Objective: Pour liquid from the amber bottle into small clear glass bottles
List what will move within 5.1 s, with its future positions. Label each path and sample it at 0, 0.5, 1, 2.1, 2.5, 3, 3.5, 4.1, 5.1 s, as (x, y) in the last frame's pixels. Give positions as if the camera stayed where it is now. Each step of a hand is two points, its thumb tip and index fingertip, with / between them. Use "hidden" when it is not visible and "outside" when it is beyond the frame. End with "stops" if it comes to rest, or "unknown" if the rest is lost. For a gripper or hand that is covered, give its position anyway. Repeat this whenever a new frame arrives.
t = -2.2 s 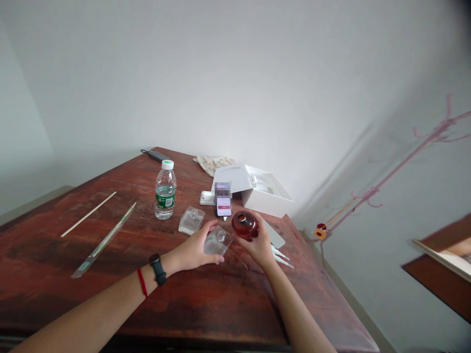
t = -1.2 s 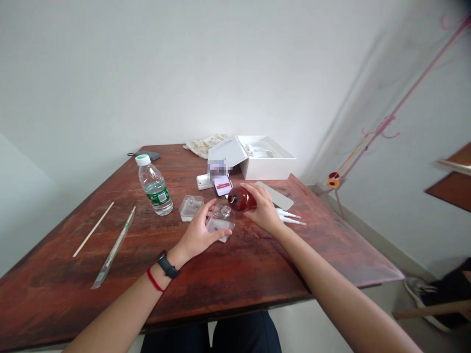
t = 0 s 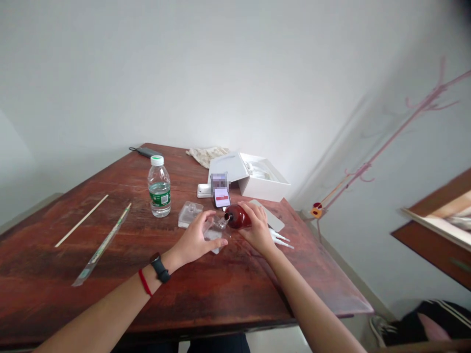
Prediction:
amber bottle: (237, 217) (244, 229) (251, 238) (255, 234) (252, 235) stops
left hand: (227, 241)/(217, 215) (225, 254)/(220, 220) (223, 258)/(224, 219) (224, 258)/(224, 220) stops
right hand: (239, 225)/(237, 204) (239, 245)/(242, 213) (245, 257)/(248, 222) (245, 249)/(258, 219) (244, 250)/(253, 219) (248, 258)/(242, 222) (251, 258)/(242, 221) (253, 255)/(239, 221) (258, 253)/(237, 219)

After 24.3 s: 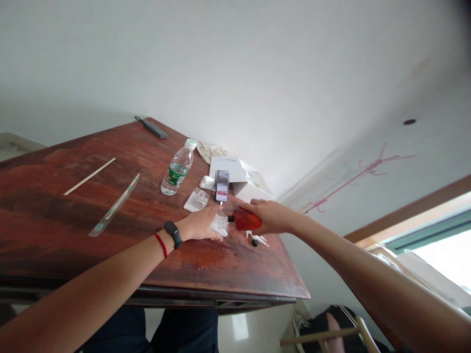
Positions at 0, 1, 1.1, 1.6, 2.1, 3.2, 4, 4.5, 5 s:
amber bottle: (246, 219) (246, 218) (246, 218) (246, 222) (244, 225) (249, 210) (231, 208) (232, 205) (228, 206)
right hand: (249, 235)/(236, 207) (250, 234)/(236, 207) (250, 234)/(237, 207) (251, 240)/(238, 209) (248, 241)/(237, 210) (241, 216)/(247, 196) (224, 212)/(235, 197) (224, 211)/(237, 194) (219, 216)/(234, 196)

